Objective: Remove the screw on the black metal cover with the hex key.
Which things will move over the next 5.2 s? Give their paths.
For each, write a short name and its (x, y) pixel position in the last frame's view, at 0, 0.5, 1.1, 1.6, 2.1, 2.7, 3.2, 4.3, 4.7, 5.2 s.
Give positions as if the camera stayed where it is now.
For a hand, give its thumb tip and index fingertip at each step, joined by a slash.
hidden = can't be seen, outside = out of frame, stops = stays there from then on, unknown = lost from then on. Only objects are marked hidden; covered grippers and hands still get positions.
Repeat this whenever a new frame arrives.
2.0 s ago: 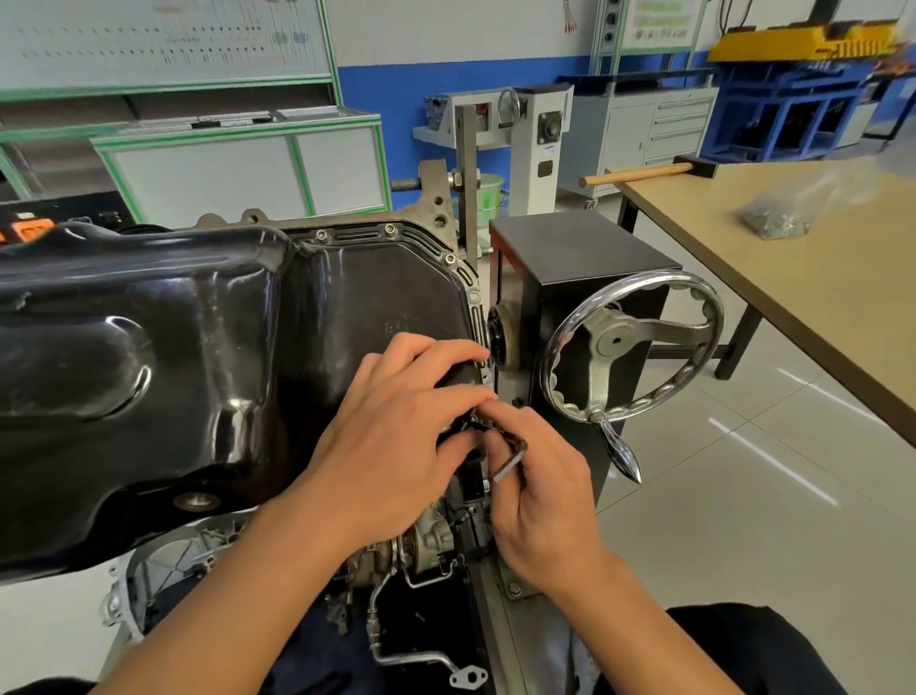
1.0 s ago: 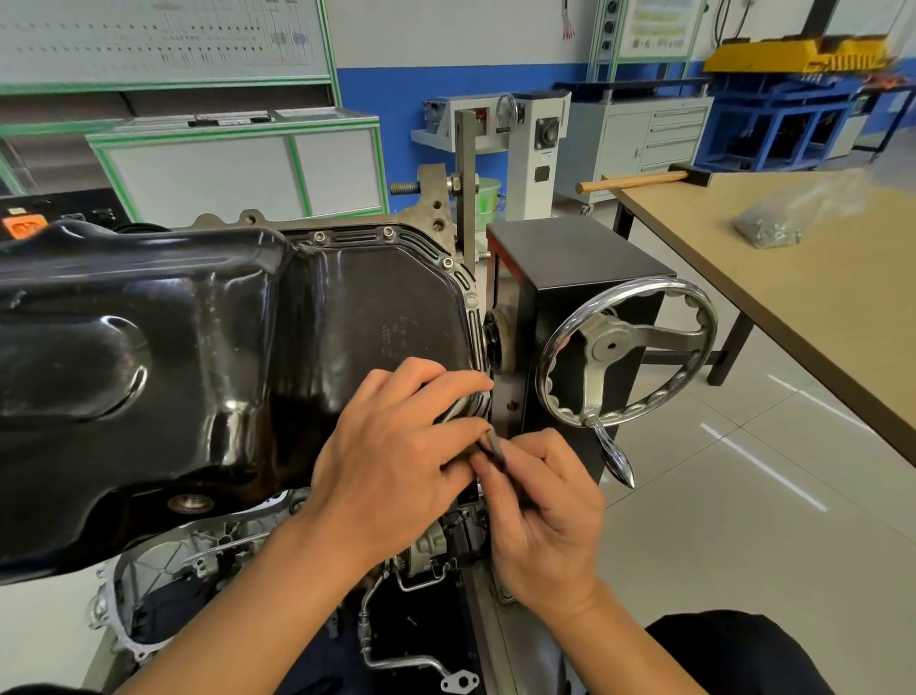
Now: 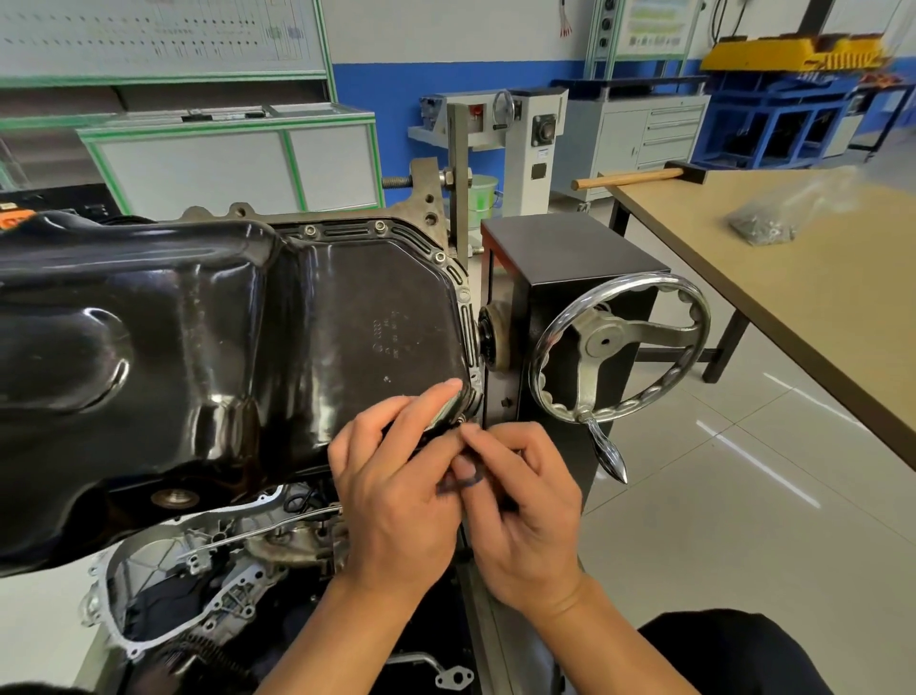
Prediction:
black L-shaped hex key: (471, 477) (489, 467) (464, 453) (472, 469) (494, 433) (505, 435) (505, 456) (505, 463) (514, 466) (506, 446)
left hand: (455, 424)/(472, 421) (452, 423)/(469, 417) (441, 419)/(454, 431) (448, 427)/(449, 441) (449, 430)/(457, 406) (460, 418)/(467, 404) (460, 424)/(469, 418) (459, 424)/(470, 420) (465, 412)/(478, 421) (459, 418)/(473, 429)
right hand: (465, 456)/(470, 418) (475, 443)/(466, 407) (447, 449)/(469, 426) (450, 452)/(456, 423) (467, 429)/(461, 400) (469, 437)/(478, 428) (465, 449)/(476, 431) (476, 446)/(485, 431) (469, 451)/(484, 418) (470, 442)/(485, 408)

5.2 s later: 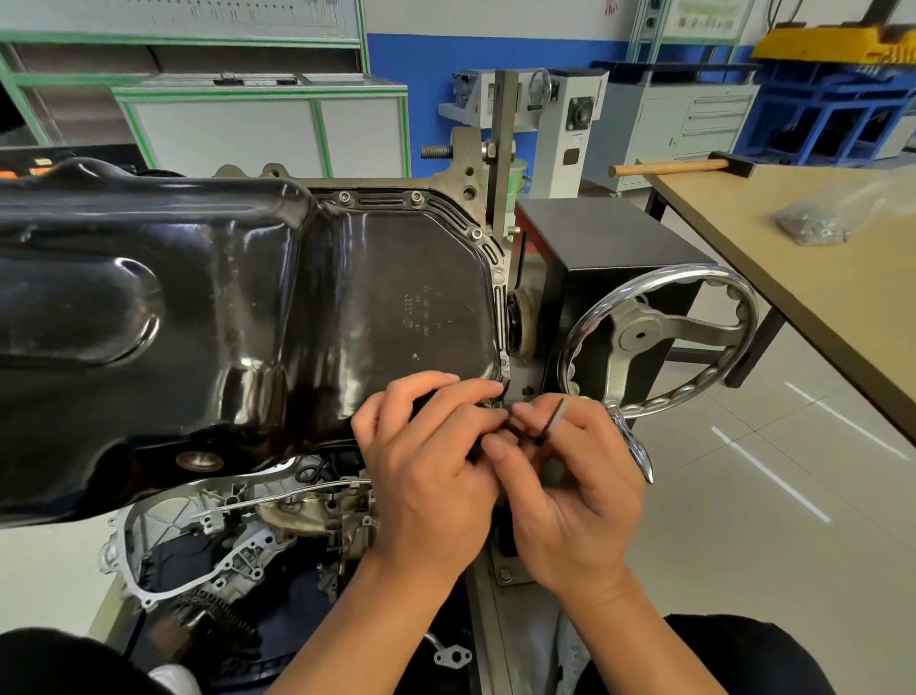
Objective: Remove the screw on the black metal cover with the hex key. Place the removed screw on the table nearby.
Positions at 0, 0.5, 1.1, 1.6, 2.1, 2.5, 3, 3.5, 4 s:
black L-shaped hex key: (538, 434) (530, 424) (551, 453) (553, 434) (541, 452) (533, 458) (526, 443) (528, 454) (678, 290)
left hand: (489, 402)/(502, 415) (494, 398)/(505, 410) (489, 405)/(501, 414) (489, 404)/(506, 409) (490, 405)/(503, 404) (492, 405)/(502, 411) (500, 408)/(494, 412) (496, 411)/(490, 419) (711, 305)/(728, 304)
right hand: (501, 427)/(518, 394) (516, 428)/(518, 390) (502, 435)/(518, 403) (504, 428)/(516, 399) (517, 425)/(511, 377) (505, 427)/(518, 409) (536, 419)/(522, 383) (487, 416)/(480, 409) outside

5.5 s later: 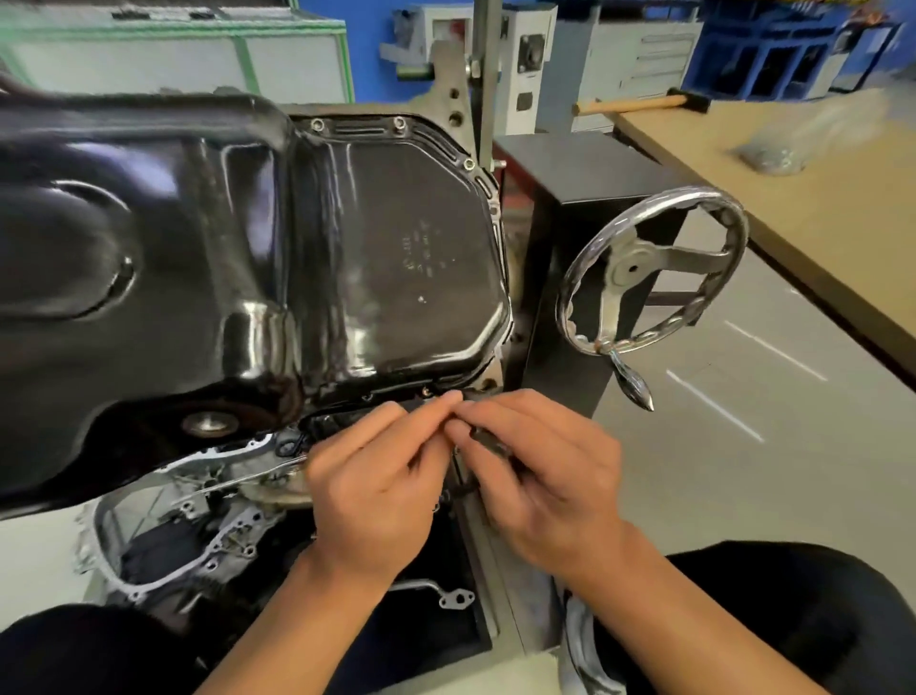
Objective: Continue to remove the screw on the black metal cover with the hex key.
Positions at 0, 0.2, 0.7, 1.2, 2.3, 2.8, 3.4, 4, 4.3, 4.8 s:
black L-shaped hex key: (487, 440) (466, 419) (453, 424) (438, 442) (443, 456) (461, 452) (467, 449) (464, 426) (449, 439) (468, 449)
left hand: (428, 397)/(437, 373) (414, 392)/(419, 433) (417, 395)/(420, 424) (418, 400)/(430, 429) (414, 405)/(431, 394) (418, 407)/(434, 386) (424, 410)/(441, 387) (435, 408)/(442, 384) (418, 397)/(427, 395) (428, 396)/(438, 392)
right hand: (463, 422)/(462, 399) (447, 410)/(439, 394) (443, 413)/(434, 392) (429, 415)/(414, 378) (413, 443)/(434, 398) (437, 423)/(436, 382) (430, 422)/(432, 377) (442, 424)/(448, 394) (430, 424)/(449, 383) (434, 422)/(446, 377)

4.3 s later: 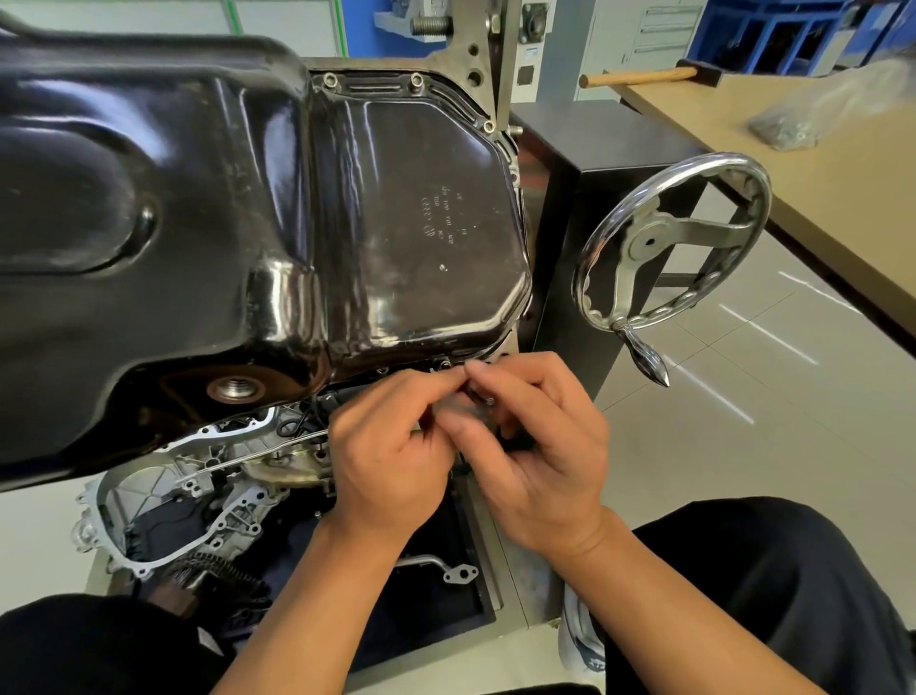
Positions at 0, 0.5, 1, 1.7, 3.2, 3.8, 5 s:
black L-shaped hex key: (477, 410) (496, 420) (516, 430) (466, 412) (513, 413) (475, 408) (530, 379)
left hand: (442, 368)/(450, 366) (453, 366)/(461, 364) (450, 373)/(460, 341) (440, 365)/(453, 358) (448, 367)/(454, 361) (444, 363)/(447, 372) (443, 363)/(434, 348)
right hand: (456, 394)/(476, 352) (461, 392)/(473, 347) (465, 392)/(467, 365) (460, 391)/(471, 350) (460, 396)/(475, 371) (469, 393)/(467, 352) (511, 372)/(489, 353)

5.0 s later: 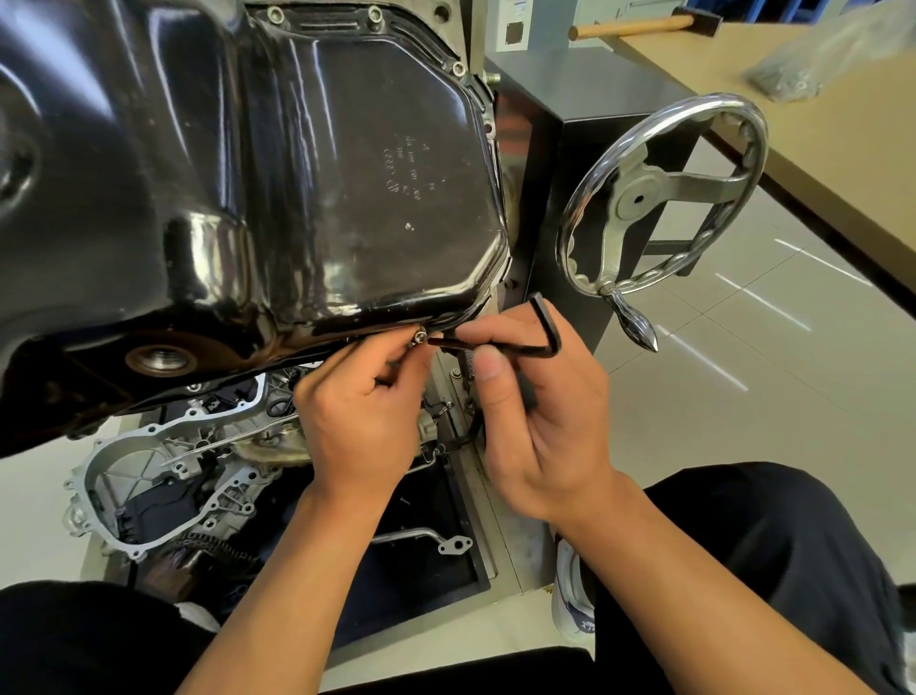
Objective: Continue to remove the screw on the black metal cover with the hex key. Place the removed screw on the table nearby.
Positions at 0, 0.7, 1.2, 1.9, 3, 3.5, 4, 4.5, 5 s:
black L-shaped hex key: (508, 347) (465, 367) (491, 396) (476, 400) outside outside outside (457, 487) (434, 386)
small silver socket screw: (419, 338) hidden hidden (415, 359) outside outside outside hidden hidden
left hand: (419, 334)/(410, 317) (426, 338)/(424, 313) (418, 337)/(417, 334) (422, 335)/(424, 333) outside outside outside (363, 402)/(359, 369) (348, 353)/(358, 333)
right hand: (488, 339)/(464, 320) (450, 354)/(428, 308) (432, 375)/(432, 343) (440, 363)/(437, 335) outside outside outside (381, 465)/(368, 425) (387, 370)/(380, 355)

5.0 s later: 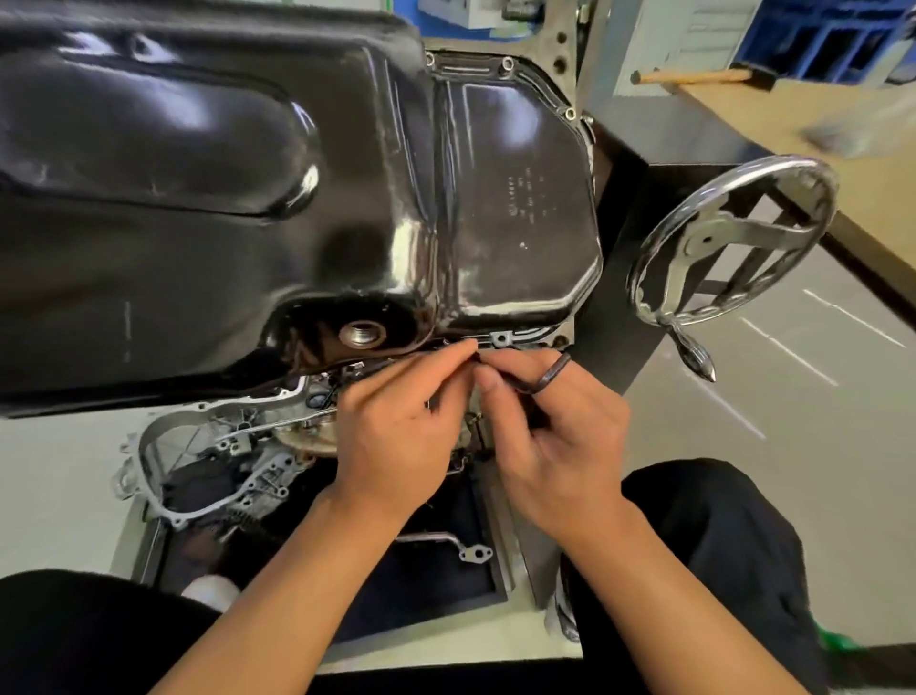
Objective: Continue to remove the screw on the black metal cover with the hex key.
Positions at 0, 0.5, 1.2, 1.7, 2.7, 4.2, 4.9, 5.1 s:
black L-shaped hex key: (531, 384) (522, 368) (493, 394) (469, 387) (474, 386) (494, 400) (487, 382) (474, 399)
left hand: (461, 347)/(462, 332) (458, 343)/(459, 330) (439, 354)/(447, 357) (438, 350)/(450, 352) (428, 345)/(444, 347) (436, 346)/(451, 325) (434, 350)/(447, 323) (439, 350)/(447, 336)
right hand: (491, 366)/(485, 353) (487, 358)/(476, 343) (453, 382)/(462, 369) (451, 383)/(470, 352) (459, 371)/(465, 331) (465, 374)/(465, 339) (466, 373)/(464, 348) (456, 373)/(473, 334)

